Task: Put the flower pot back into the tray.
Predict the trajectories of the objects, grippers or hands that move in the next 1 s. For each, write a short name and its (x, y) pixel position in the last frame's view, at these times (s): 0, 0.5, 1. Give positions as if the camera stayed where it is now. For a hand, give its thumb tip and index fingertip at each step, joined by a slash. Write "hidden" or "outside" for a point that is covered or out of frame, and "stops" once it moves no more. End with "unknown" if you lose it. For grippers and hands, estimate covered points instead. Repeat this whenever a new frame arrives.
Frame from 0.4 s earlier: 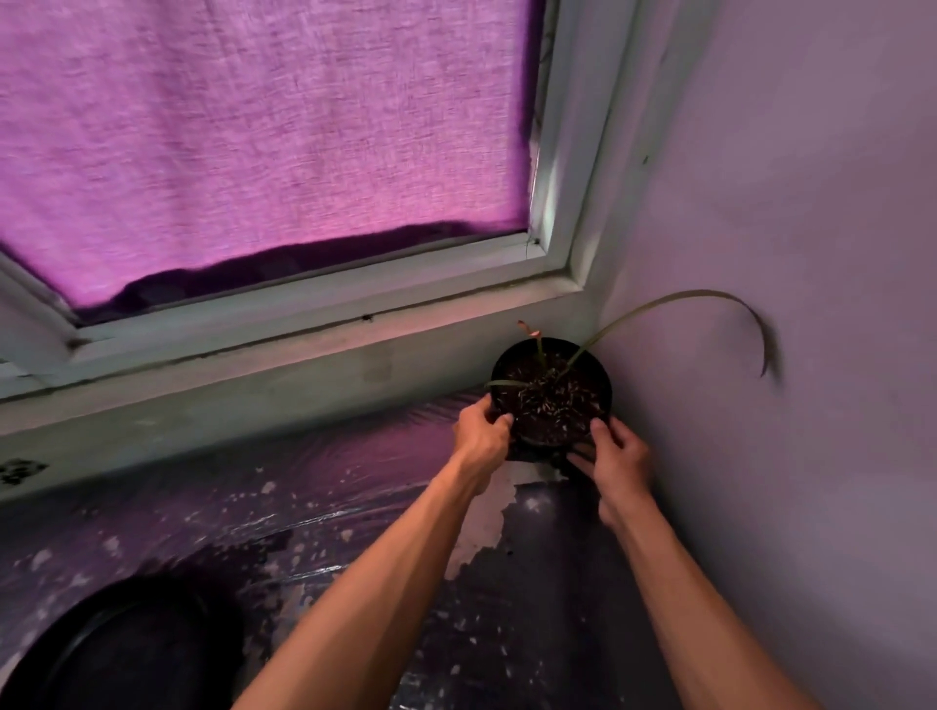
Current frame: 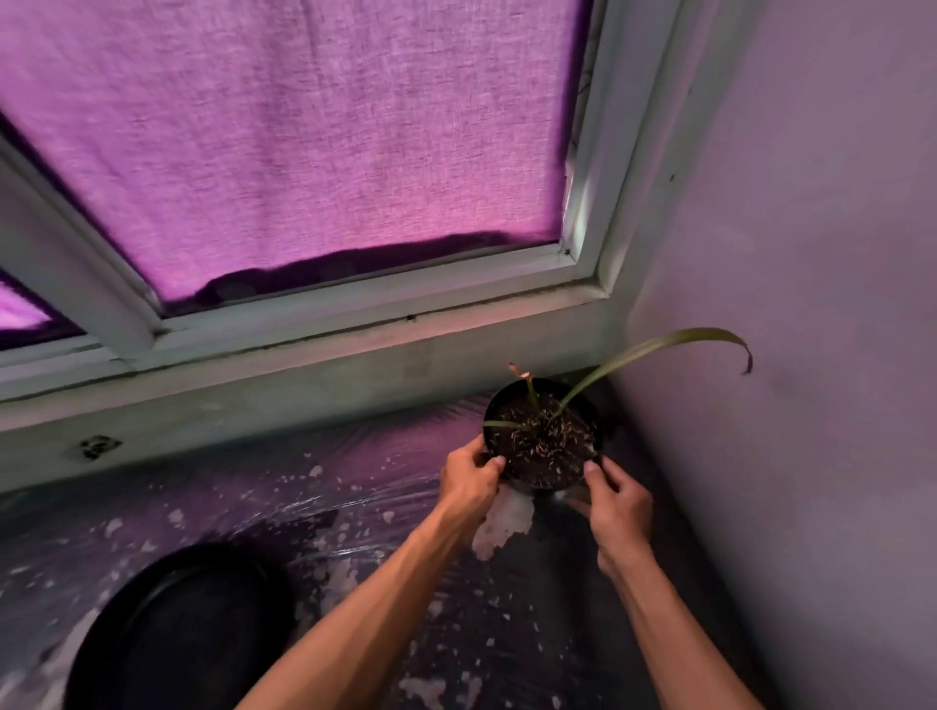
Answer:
black flower pot with plant: (542, 436) (369, 522) (152, 629)
left hand: (499, 460)/(496, 431) (313, 563)/(314, 522) (88, 695)/(88, 647)
right hand: (585, 463)/(594, 457) (424, 550)/(448, 532) (206, 661)/(239, 624)

